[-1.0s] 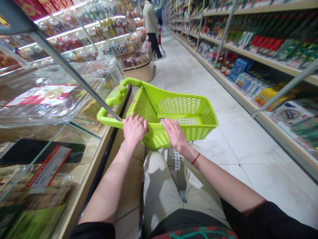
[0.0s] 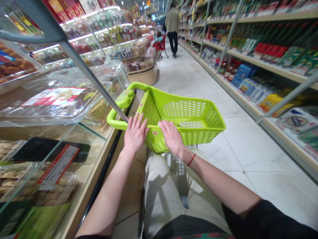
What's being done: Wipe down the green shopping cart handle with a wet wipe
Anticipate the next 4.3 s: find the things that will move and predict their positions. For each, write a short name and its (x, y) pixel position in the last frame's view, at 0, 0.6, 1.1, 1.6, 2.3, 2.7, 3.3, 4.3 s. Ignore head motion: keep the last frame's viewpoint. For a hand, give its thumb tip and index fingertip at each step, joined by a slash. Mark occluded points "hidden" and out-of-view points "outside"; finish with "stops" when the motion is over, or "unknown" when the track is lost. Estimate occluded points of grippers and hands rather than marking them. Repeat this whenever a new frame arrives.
white wet wipe: (160, 124) (160, 124) (160, 124) hidden hidden (167, 124) (149, 122) (160, 124)
left hand: (148, 128)/(148, 119) (141, 131)/(123, 117) (145, 132)/(125, 117) (138, 132)/(129, 117) (146, 131)/(129, 116) (146, 132)/(128, 116) (145, 132)/(125, 116) (153, 137)/(149, 121)
right hand: (167, 132)/(159, 123) (148, 131)/(145, 119) (166, 134)/(159, 122) (144, 133)/(135, 122) (152, 132)/(146, 120) (173, 133)/(165, 124) (155, 130)/(146, 121) (167, 134)/(159, 123)

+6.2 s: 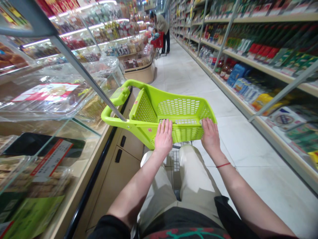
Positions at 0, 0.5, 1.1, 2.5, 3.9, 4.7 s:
white wet wipe: hidden hidden (197, 121) (210, 122) (180, 121) (182, 122)
left hand: (169, 137)/(171, 121) (179, 138)/(181, 124) (177, 139)/(181, 123) (181, 142)/(180, 124) stops
right hand: (205, 132)/(202, 119) (189, 133)/(182, 121) (199, 132)/(196, 119) (213, 133)/(208, 120) (184, 131)/(178, 121) (186, 132)/(179, 121)

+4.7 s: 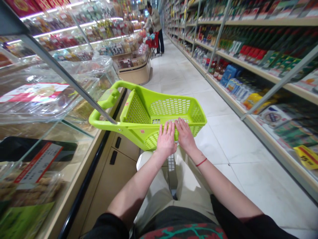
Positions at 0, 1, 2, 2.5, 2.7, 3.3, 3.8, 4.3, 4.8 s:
green shopping cart: (158, 118) (158, 118) (166, 110) (164, 106) (164, 103) (164, 107) (166, 107) stops
white wet wipe: (177, 122) (201, 121) (203, 125) (187, 126) (176, 129) (168, 130) (160, 134) (152, 136) (165, 136)
left hand: (176, 142)/(174, 123) (176, 143)/(174, 123) (170, 136)/(174, 119) (165, 131)/(167, 116) (170, 135)/(175, 120) (150, 141)/(158, 127) (147, 140)/(154, 127) stops
right hand: (181, 132)/(174, 121) (205, 128)/(197, 120) (208, 131)/(201, 122) (191, 134)/(185, 124) (179, 137)/(172, 126) (176, 136)/(166, 130) (168, 140)/(158, 135) (158, 142)/(150, 140) (173, 141)/(163, 140)

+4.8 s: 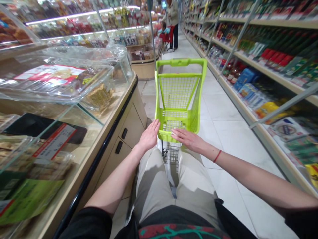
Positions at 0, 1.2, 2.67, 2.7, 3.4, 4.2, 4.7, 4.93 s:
white wet wipe: (173, 133) (165, 132) (159, 132) (159, 132) (165, 133) (173, 135) (177, 134) (192, 134)
left hand: (154, 135)/(160, 123) (159, 135)/(159, 123) (160, 136)/(160, 124) stops
right hand: (181, 139)/(171, 136) (172, 140)/(162, 136) (165, 140)/(157, 136) (164, 139)/(156, 136) (171, 139)/(163, 137) (180, 140)/(170, 138) (187, 140)/(175, 137) (201, 140)/(189, 137)

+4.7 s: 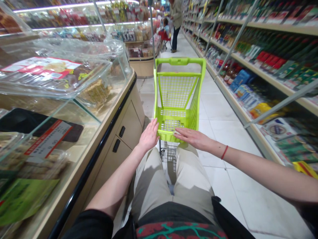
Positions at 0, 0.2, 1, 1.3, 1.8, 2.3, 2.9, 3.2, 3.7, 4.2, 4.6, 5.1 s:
white wet wipe: (176, 132) (191, 133) (184, 132) (178, 132) (173, 133) (166, 132) (190, 133) (164, 132) (187, 134) (159, 132) (190, 134) (163, 131)
right hand: (185, 139)/(174, 135) (200, 138)/(188, 135) (194, 138)/(183, 135) (186, 138)/(176, 136) (181, 138)/(172, 136) (171, 136)/(164, 134) (200, 137)/(187, 137) (170, 137)/(163, 136) (196, 139)/(185, 139) (163, 137)/(157, 136) (201, 138)/(187, 138) (169, 138)/(162, 136)

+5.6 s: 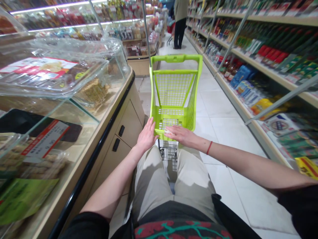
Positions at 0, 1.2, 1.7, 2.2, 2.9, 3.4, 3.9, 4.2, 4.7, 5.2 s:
white wet wipe: (166, 131) (164, 132) (160, 131) (182, 133) (176, 133) (159, 132) (183, 132) (162, 132) (180, 132) (186, 122)
left hand: (157, 135)/(156, 122) (156, 135)/(155, 122) (157, 135)/(154, 122) (157, 136)/(154, 122) (157, 135)/(153, 122) (157, 136)/(153, 122) (158, 137)/(153, 122) (157, 137)/(152, 122) (161, 138)/(157, 121) (175, 144)/(175, 128)
right hand: (172, 137)/(164, 136) (170, 137)/(162, 136) (165, 138)/(159, 135) (190, 138)/(180, 137) (181, 139)/(171, 137) (164, 138)/(156, 135) (193, 138)/(181, 137) (166, 140)/(159, 137) (190, 138)/(179, 137) (195, 126)/(184, 125)

